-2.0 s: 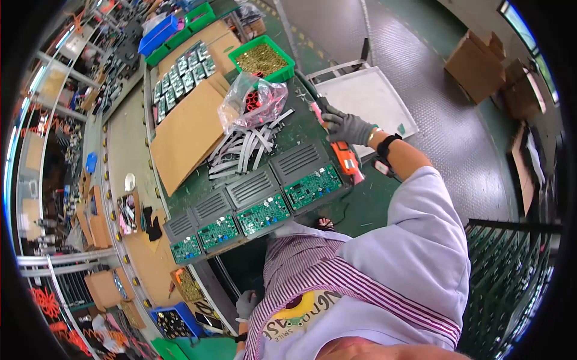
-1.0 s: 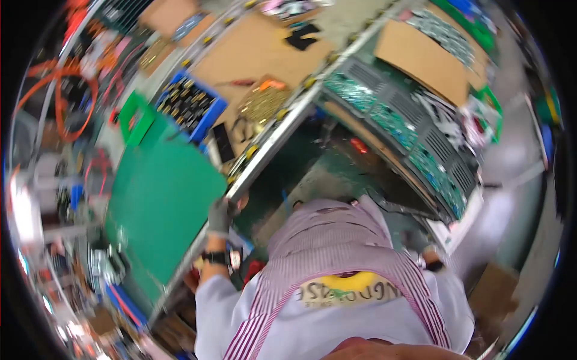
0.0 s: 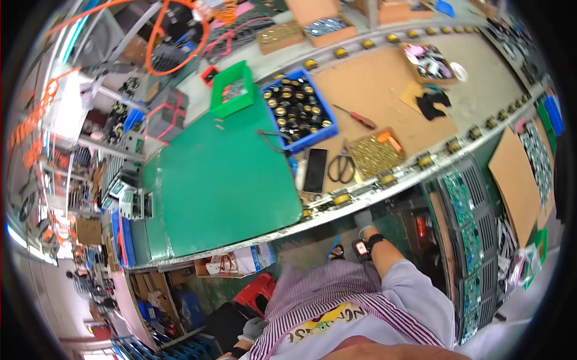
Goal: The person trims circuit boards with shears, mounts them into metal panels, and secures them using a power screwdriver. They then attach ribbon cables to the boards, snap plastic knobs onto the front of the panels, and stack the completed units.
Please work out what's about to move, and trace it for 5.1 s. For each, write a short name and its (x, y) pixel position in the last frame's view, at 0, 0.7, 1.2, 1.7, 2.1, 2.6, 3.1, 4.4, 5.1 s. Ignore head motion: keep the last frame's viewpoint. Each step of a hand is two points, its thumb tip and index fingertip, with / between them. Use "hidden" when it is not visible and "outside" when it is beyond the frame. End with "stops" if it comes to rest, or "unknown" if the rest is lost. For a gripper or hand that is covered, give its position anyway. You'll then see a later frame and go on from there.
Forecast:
left hand: (266, 320)/(264, 321) (249, 294)/(251, 295) (267, 293)/(270, 291) (271, 291)/(272, 289) (272, 288)/(272, 287) (275, 289)/(275, 288) (281, 289)/(281, 285) (449, 251)/(450, 245) (500, 232)/(494, 236)
right hand: (354, 212)/(352, 205) (344, 230)/(345, 230) (272, 286)/(270, 282) (274, 289)/(275, 286) (282, 285)/(281, 280) (285, 288)/(285, 284) (286, 290)/(285, 286) (511, 228)/(511, 222) (544, 242)/(545, 238)

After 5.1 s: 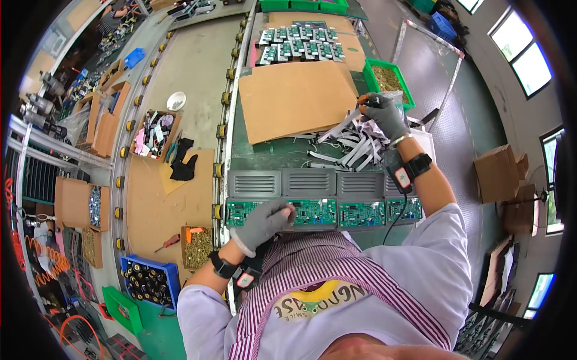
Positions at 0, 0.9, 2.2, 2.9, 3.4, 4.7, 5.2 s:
gray ribbon cable: hidden (270, 115) (235, 178) (238, 182) (238, 178) (239, 181) (241, 183)
gray ribbon cable: (341, 126) (250, 181) (186, 224) (189, 220) (187, 215) (206, 217) (200, 218)
left hand: (289, 213)/(293, 214) (254, 175)/(255, 167) (191, 227)/(197, 223) (195, 226)/(202, 221) (196, 220)/(202, 215) (214, 224)/(220, 223) (201, 221)/(212, 217)
right hand: (360, 106)/(359, 100) (314, 135)/(306, 132) (237, 206)/(240, 201) (237, 207)/(238, 202) (237, 205)/(238, 201) (234, 207)/(243, 193) (230, 239)/(223, 227)

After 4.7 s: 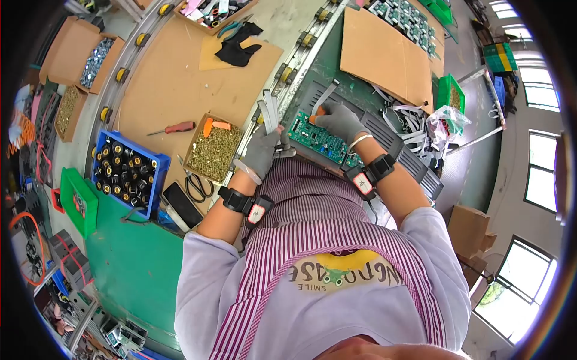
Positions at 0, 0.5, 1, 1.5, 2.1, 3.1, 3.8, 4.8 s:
gray ribbon cable: hidden hidden (326, 145) (392, 117) (375, 125) stops
gray ribbon cable: hidden hidden hidden hidden hidden hidden (430, 157) (409, 159)
gray ribbon cable: (270, 115) (282, 112) (311, 122) (287, 123) (291, 120) (329, 120) (376, 124) (351, 98)
left hand: (279, 128)/(283, 129) (283, 117)/(299, 119) (323, 136)/(332, 137) (304, 134)/(312, 134) (300, 122)/(311, 126) (341, 138)/(343, 141) (384, 146)/(382, 154) (352, 135)/(349, 137)
right hand: (313, 120)/(321, 112) (317, 156)/(313, 138) (339, 162)/(339, 147) (401, 139)/(403, 132) (374, 157)/(373, 154) (378, 159)/(377, 149) (426, 174)/(428, 170) (407, 186)/(408, 183)

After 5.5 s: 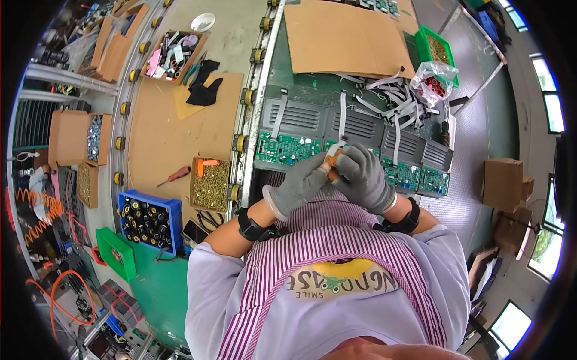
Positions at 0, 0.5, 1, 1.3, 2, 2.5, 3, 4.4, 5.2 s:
large white tray: (449, 146) (449, 146) (449, 146) (449, 146) (449, 146) (449, 146) (449, 146) (410, 145) (448, 147)
gray ribbon cable: (333, 153) (359, 124) (432, 138) (436, 151) (435, 149) stops
left hand: (326, 166)/(338, 166) (271, 135)/(256, 132) (273, 134)/(267, 134) (272, 134)/(266, 132) (278, 146)/(253, 141) (315, 203)/(306, 196) (397, 199)/(396, 192) (449, 172)/(443, 157) (447, 171)/(444, 158)
right hand: (336, 175)/(339, 163) (373, 142)/(375, 131) (448, 164)/(452, 153) (441, 179)/(441, 173) (438, 176)/(436, 172) (435, 174)/(435, 171) (453, 178)/(453, 169) (397, 162)/(394, 161) (442, 179)/(437, 177)

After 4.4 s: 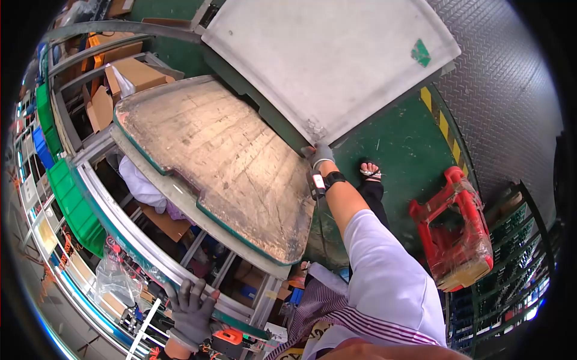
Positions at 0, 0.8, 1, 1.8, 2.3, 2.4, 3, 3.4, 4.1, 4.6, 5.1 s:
large white tray: (329, 56) (331, 37) (337, 73) (332, 219) outside (128, 347) (161, 303) (183, 283) (185, 279) (181, 277) (181, 277)
gray panel with circuit board: (185, 316) (185, 316) (185, 316) (185, 316) (185, 316) (185, 316) (185, 316) (185, 316) (185, 316) (184, 320) (185, 330)
gray panel with circuit board: (189, 321) (189, 321) (189, 321) (189, 321) (189, 321) (189, 321) (189, 321) (189, 321) (189, 321) (188, 322) (167, 326)
left hand: (231, 327)/(214, 297) (224, 329)/(214, 299) (229, 334)/(215, 304) outside outside outside (211, 348)/(212, 345) (209, 333)/(211, 330) (217, 318)/(210, 313) (198, 325)/(182, 318) (191, 335)/(188, 325)
right hand: (317, 143)/(315, 144) (379, 176)/(363, 175) (380, 290)/(355, 275) (471, 258)/(462, 243) outside outside (146, 345)/(145, 341) (150, 296)/(151, 291) (188, 336)/(178, 328) (200, 336)/(185, 329) (170, 340)/(163, 330)

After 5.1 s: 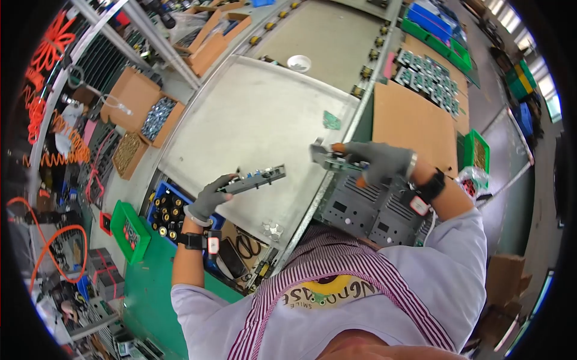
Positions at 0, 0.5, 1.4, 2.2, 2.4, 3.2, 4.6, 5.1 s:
gray panel with circuit board: (252, 180) (234, 189) (240, 175) (236, 181) stops
gray panel with circuit board: (341, 160) (292, 178) (286, 177) stops
handful of red and black knobs: hidden hidden hidden hidden hidden (460, 182) (478, 188) (506, 232)
left hand: (232, 197)/(236, 176) (218, 178)/(219, 185) (248, 165)/(246, 160) (291, 168)/(286, 163) (287, 167)/(280, 163) (308, 158)/(303, 154) (385, 202)/(393, 206) (416, 217)/(420, 223)
right hand: (363, 187)/(337, 148) (286, 159)/(287, 154) (427, 173)/(430, 163) (460, 187)/(466, 180) (460, 186)/(465, 183) (462, 182)/(462, 178) (478, 191)/(479, 182) (505, 229)/(506, 220)

